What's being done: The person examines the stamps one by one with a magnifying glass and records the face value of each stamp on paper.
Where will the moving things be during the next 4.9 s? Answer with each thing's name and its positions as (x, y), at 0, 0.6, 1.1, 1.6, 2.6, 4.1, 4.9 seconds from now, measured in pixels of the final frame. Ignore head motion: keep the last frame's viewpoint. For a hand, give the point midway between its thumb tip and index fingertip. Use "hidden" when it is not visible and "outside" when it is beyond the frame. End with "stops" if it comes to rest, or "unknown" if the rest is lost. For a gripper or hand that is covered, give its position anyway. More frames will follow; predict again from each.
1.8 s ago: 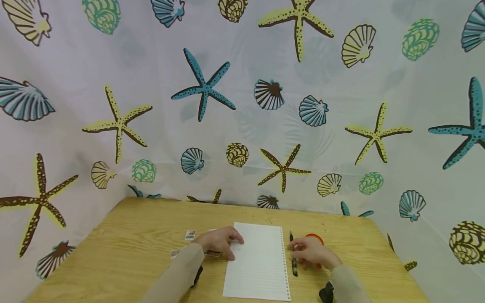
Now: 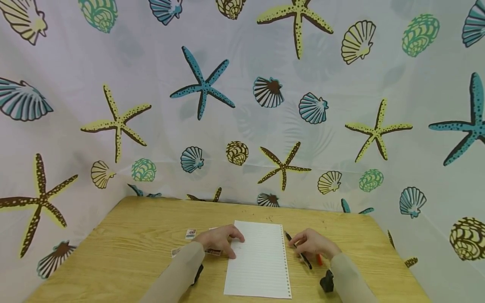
black and clear pen: (298, 250) (294, 248) (290, 244) (288, 241) (284, 235) (269, 234) (269, 234)
right hand: (274, 238) (271, 234) (268, 229) unknown

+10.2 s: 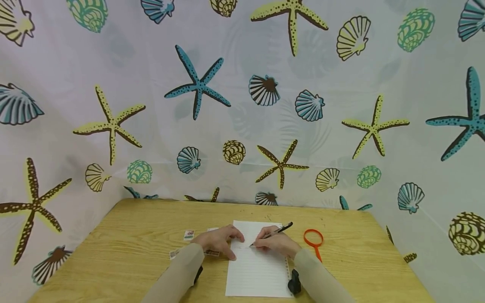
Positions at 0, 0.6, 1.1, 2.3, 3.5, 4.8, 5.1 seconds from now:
black and clear pen: (271, 234) (271, 234) (271, 234) (271, 234) (272, 234) (280, 236) (282, 238)
right hand: (241, 233) (242, 234) (241, 234) (242, 235) (242, 234) (251, 226) (257, 222)

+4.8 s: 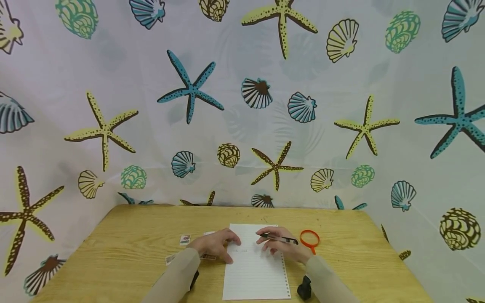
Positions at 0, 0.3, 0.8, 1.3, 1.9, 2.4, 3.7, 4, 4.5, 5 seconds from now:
black and clear pen: (277, 237) (278, 240) (279, 247) (286, 246) (293, 245) (292, 247) stops
left hand: (226, 243) (226, 242) (226, 242) (225, 242) (225, 242) (226, 242) (226, 242) (226, 242) (225, 240) (222, 229)
right hand: (247, 228) (253, 224) (255, 221) (263, 225) (270, 227) (271, 230) (268, 235) (268, 233) (271, 229) (277, 229)

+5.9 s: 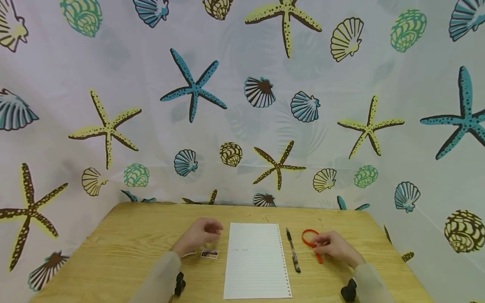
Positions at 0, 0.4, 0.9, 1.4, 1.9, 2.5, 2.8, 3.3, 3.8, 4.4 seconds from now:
orange magnifying glass: (312, 242) (312, 242) (313, 243) (311, 242) (312, 241) (307, 233) (302, 228) (291, 227) (277, 228) (264, 230)
left hand: (212, 224) (205, 220) (202, 218) (196, 217) (190, 216) (182, 218) (180, 222) (180, 225) stops
right hand: (292, 236) (292, 239) (292, 242) (293, 241) (293, 239) (288, 235) (284, 231) (276, 230) (264, 232) (252, 236)

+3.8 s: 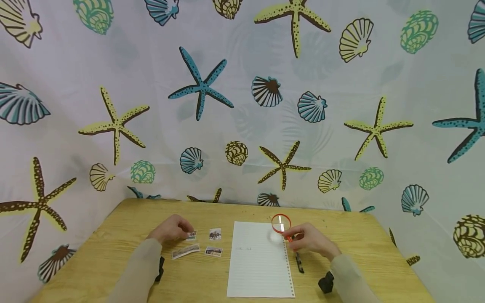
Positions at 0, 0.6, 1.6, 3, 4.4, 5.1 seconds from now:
orange magnifying glass: (283, 227) (270, 230) (244, 231) (214, 237) (198, 242) (198, 243)
right hand: (268, 231) (256, 235) (233, 236) (209, 240) (198, 242) (198, 244)

